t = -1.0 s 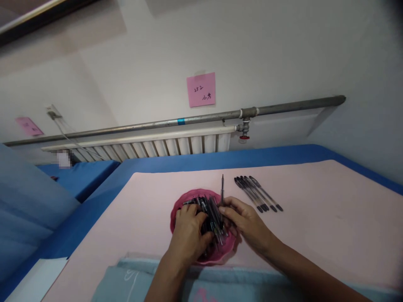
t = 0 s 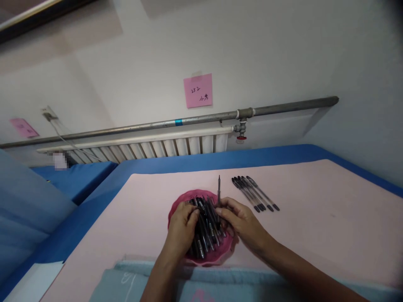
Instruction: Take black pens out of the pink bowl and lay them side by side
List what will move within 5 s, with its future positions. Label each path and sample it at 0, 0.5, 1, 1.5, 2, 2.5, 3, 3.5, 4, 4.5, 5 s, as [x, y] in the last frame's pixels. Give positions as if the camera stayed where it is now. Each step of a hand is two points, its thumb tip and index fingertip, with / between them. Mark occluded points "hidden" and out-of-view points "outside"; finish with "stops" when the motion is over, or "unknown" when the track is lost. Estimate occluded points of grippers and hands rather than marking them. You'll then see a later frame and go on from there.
black pen with clear barrel: [219, 200] [219, 201] [218, 201] [217, 202] [210, 210] [197, 220] [205, 221] [211, 208] [209, 210] stops
left hand: [197, 210]/[203, 213] [198, 205]/[197, 209] [179, 205]/[180, 209] [191, 223]/[191, 220] [185, 203]/[182, 205] [183, 200]/[180, 197] [200, 209]/[197, 207] [172, 198]/[173, 200] [179, 219]/[183, 213] stops
right hand: [216, 209]/[218, 210] [216, 210]/[218, 211] [215, 210]/[216, 211] [214, 211]/[215, 212] [212, 223]/[209, 223] [208, 234]/[202, 236] [209, 231]/[205, 232] [213, 218]/[208, 215] stops

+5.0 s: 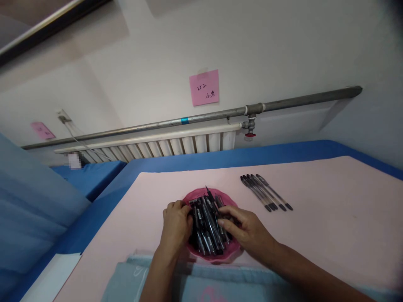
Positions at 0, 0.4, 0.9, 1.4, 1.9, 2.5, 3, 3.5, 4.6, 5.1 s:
black pen with clear barrel: [216, 210] [216, 211] [215, 216] [212, 220] [211, 220] [211, 220] [211, 219] [211, 219] [213, 216] [214, 215]
left hand: [189, 215]/[193, 211] [194, 214]/[197, 211] [189, 198]/[189, 199] [194, 202]/[193, 199] [196, 204]/[193, 197] [198, 201]/[195, 208] [199, 202]/[198, 204] [199, 201]/[196, 205] [183, 197]/[185, 197] [187, 213]/[183, 211]
right hand: [220, 219]/[215, 216] [220, 219]/[215, 216] [219, 225]/[213, 221] [219, 230]/[210, 226] [219, 229]/[212, 228] [218, 228]/[212, 228] [218, 227]/[212, 226] [218, 227]/[212, 227] [220, 221]/[213, 221] [220, 221]/[213, 222]

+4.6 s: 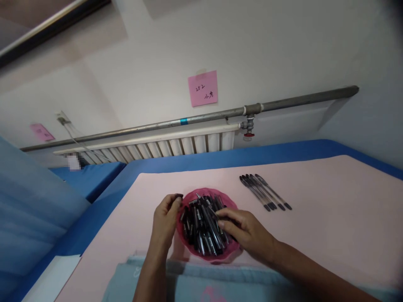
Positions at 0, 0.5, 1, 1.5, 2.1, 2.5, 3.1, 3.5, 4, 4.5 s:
black pen with clear barrel: [213, 216] [214, 215] [214, 215] [204, 214] [218, 201] [256, 193] [254, 197] stops
left hand: [183, 198]/[185, 197] [188, 213]/[184, 211] [186, 210]/[185, 207] [187, 195]/[185, 198] [199, 199]/[198, 202] [199, 201]/[199, 204] [193, 203]/[193, 208] [198, 218]/[199, 213] [196, 209]/[196, 211] [196, 203]/[195, 208]
right hand: [220, 221]/[213, 221] [220, 221]/[213, 222] [219, 222]/[213, 223] [219, 228]/[212, 227] [225, 210]/[220, 207] [259, 199]/[257, 200] [228, 211]/[227, 218] [224, 221]/[218, 225] [218, 224]/[212, 223] [217, 224]/[208, 223]

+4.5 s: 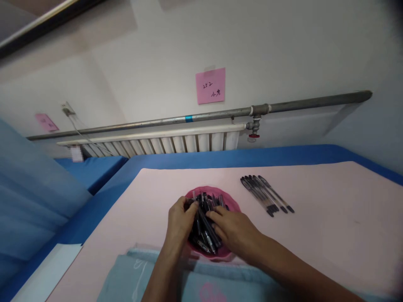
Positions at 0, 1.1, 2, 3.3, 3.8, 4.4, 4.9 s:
black pen with clear barrel: hidden [224, 199] [203, 209] [228, 200] [233, 196] stops
left hand: [198, 201]/[196, 205] [211, 213]/[213, 214] [207, 204]/[204, 200] [200, 217]/[202, 218] [214, 217]/[213, 207] [223, 220]/[218, 209] [223, 221]/[219, 210]
right hand: [218, 223]/[209, 221] [241, 186]/[246, 182] [219, 209]/[216, 207] [224, 206]/[225, 201] [229, 199]/[231, 199] [230, 200]/[232, 200] [228, 204]/[230, 203]

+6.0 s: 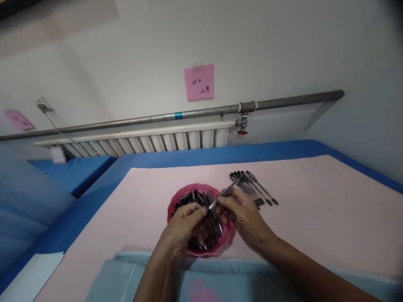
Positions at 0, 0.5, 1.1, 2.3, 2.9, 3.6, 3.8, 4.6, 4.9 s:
black pen with clear barrel: [222, 195] [220, 196] [219, 195] [219, 198] [201, 220] [201, 220] [202, 219] [216, 204] [220, 201]
left hand: [209, 204]/[206, 215] [209, 206]/[205, 217] [183, 197]/[184, 199] [185, 215]/[187, 219] [182, 193]/[178, 192] [182, 193]/[178, 194] [188, 197]/[185, 198] [178, 196]/[179, 196] [173, 201]/[178, 198]
right hand: [217, 196]/[221, 198] [217, 197]/[219, 199] [213, 199]/[215, 204] [215, 200]/[217, 204] [203, 226]/[199, 230] [204, 225]/[199, 230] [204, 225]/[200, 230] [212, 204]/[209, 204] [216, 198]/[215, 201]

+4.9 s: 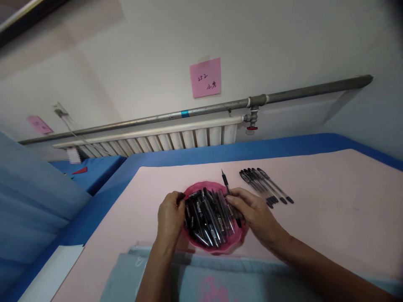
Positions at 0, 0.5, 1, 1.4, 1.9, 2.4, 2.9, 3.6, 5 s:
black pen with clear barrel: [231, 199] [232, 196] [231, 198] [225, 199] [214, 211] stops
left hand: [183, 199]/[187, 196] [212, 205]/[215, 200] [211, 200]/[215, 203] [208, 192]/[208, 191] [198, 192]/[195, 191] [194, 192]/[193, 192] [199, 199]/[197, 197] [199, 191]/[198, 189] [201, 193]/[198, 198]
right hand: [227, 196]/[225, 199] [227, 193]/[226, 198] [226, 195]/[225, 197] [223, 201]/[220, 202] [217, 213]/[211, 213] [218, 214]/[211, 215] [217, 219]/[211, 217] [218, 214]/[215, 216] [218, 215]/[215, 217]

